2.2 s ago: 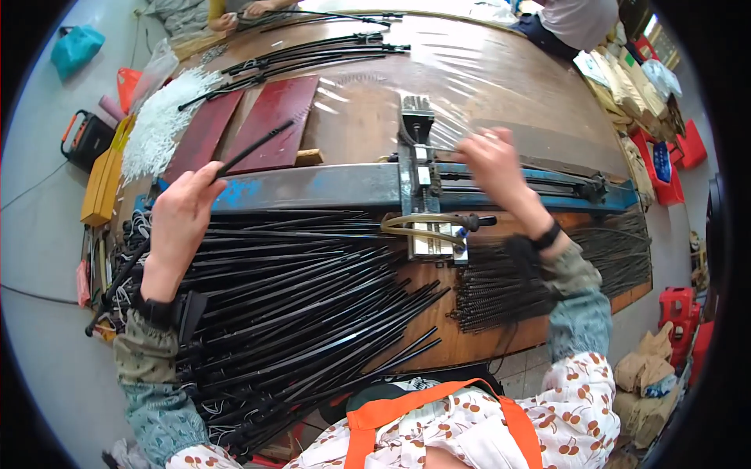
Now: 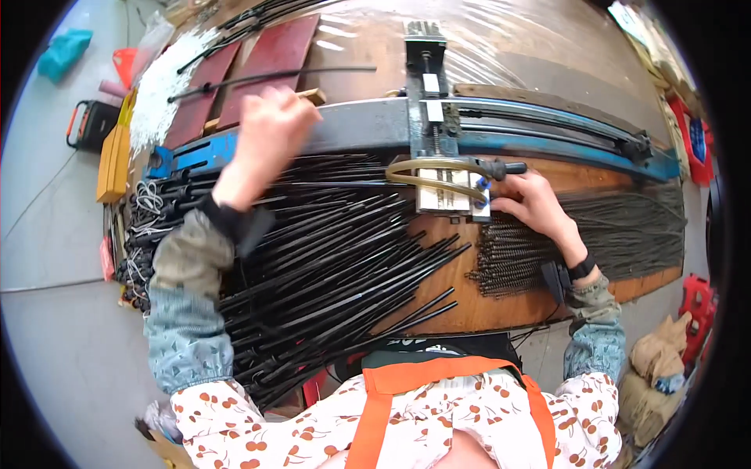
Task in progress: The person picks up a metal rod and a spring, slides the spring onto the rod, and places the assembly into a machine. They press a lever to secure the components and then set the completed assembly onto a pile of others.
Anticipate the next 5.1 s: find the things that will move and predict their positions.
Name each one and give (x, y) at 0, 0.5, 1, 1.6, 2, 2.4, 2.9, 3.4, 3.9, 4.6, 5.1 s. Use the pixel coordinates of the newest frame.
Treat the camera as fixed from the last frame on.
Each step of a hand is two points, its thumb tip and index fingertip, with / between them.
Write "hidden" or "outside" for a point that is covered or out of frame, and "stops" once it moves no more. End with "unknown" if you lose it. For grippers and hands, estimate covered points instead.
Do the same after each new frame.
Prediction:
black metal rod: hidden (278, 223) (404, 246) (460, 237) (463, 165) (520, 150) (443, 148) (330, 154) (182, 96) (172, 160) (281, 114)
long coil spring: hidden hidden (592, 230) (591, 231) (631, 216) (633, 199) (614, 208) (561, 184) outside (440, 70) (526, 106)
left hand: (313, 119)/(310, 116) (348, 216)/(330, 212) (436, 251)/(422, 245) (459, 240)/(451, 233) (492, 178)/(513, 162) (515, 163)/(557, 139) (468, 163)/(511, 149) (371, 155)/(422, 131) (196, 87)/(190, 63) (214, 136)/(205, 123) (395, 109)/(366, 106)
right hand: (492, 212)/(509, 197) (491, 224)/(493, 215) (499, 252)/(497, 226) (516, 238)/(519, 207) (595, 198)/(615, 175) (609, 179)/(630, 161) (573, 174)/(582, 151) (531, 174)/(544, 141) (484, 86)/(474, 87) (466, 86)/(467, 82) (609, 128)/(612, 129)

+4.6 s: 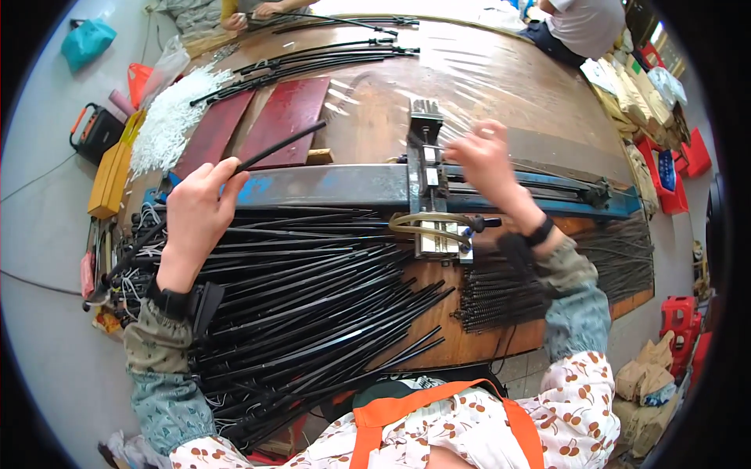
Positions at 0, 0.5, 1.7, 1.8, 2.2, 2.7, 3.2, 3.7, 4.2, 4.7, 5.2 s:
black metal rod: (199, 190) (297, 169) (332, 162) (335, 167) (303, 70) hidden hidden hidden hidden hidden hidden
black metal rod: hidden hidden hidden hidden hidden hidden (269, 266) (383, 282) (422, 279) (456, 174) (438, 183)
long coil spring: (428, 143) (496, 171) hidden hidden hidden hidden hidden hidden hidden hidden hidden
long coil spring: hidden hidden hidden hidden hidden hidden hidden (556, 280) (554, 280) (574, 245) (566, 236)
left hand: (243, 177)/(235, 163) (391, 174)/(367, 171) (385, 171)/(377, 172) (383, 176)/(375, 177) (319, 147)/(327, 133) (305, 257)/(297, 252) (348, 271)/(335, 265) (431, 295)/(437, 282) (436, 282)/(448, 269) (478, 202)/(499, 190) (449, 203)/(494, 189)
right hand: (448, 157)/(450, 153) (568, 180)/(571, 181) (483, 236)/(486, 221) (479, 240)/(481, 226) (459, 294)/(465, 259) (472, 262)/(473, 256) (471, 273)/(471, 263) (464, 296)/(470, 278) (473, 290)/(483, 263) (534, 234)/(551, 207) (525, 223)/(547, 196)

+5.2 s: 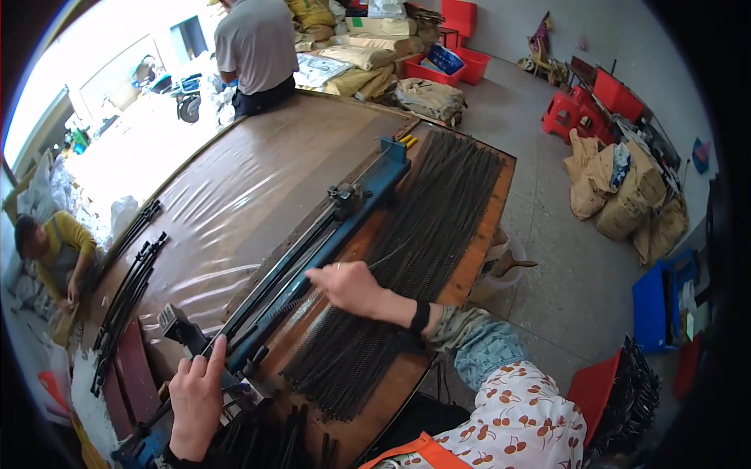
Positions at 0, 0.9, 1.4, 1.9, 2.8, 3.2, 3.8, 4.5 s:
black metal rod: (194, 378) (191, 422) (107, 429) (134, 456) (154, 405) (164, 408) (168, 404) (170, 403)
long coil spring: (340, 279) (278, 348) (151, 229) (108, 288) (272, 276) (276, 272) hidden hidden
left hand: (220, 374)/(231, 337) (202, 421)/(198, 398) (115, 422)/(102, 408) (138, 443)/(125, 431) (197, 371)/(188, 366) (203, 361)/(200, 362) (200, 366)/(195, 370) (205, 366)/(200, 370)
right hand: (297, 313)/(283, 282) (266, 367)/(251, 344) (203, 331)/(203, 332) (172, 347)/(175, 347) (317, 226)/(316, 224) (317, 222)/(320, 218) (286, 312)/(269, 302) (291, 352)/(278, 340)

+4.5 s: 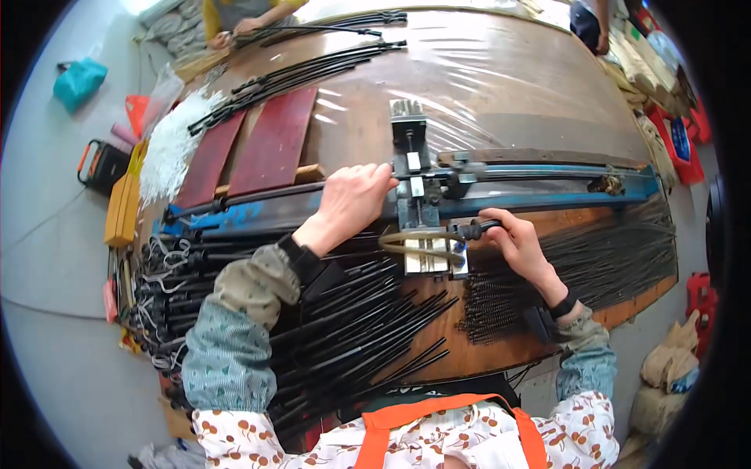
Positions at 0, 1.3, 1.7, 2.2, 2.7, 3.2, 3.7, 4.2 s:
black metal rod: hidden (263, 311) (303, 308) (413, 277) (479, 196) (452, 178) (305, 202) (310, 224)
long coil spring: hidden hidden (577, 273) (578, 264) (604, 232) (584, 229) (530, 217) (521, 230)
left hand: (391, 181)/(381, 181) (344, 294)/(354, 272) (408, 312)/(436, 288) (443, 280)/(473, 262) (500, 211)/(513, 203) (480, 194)/(507, 176) (407, 217)/(441, 187) (368, 231)/(410, 207)
right hand: (485, 240)/(483, 220) (471, 272)/(471, 267) (477, 293)/(478, 285) (496, 278)/(513, 243) (589, 219)/(597, 209) (572, 236)/(577, 218) (547, 224)/(547, 216) (504, 224)/(502, 201)

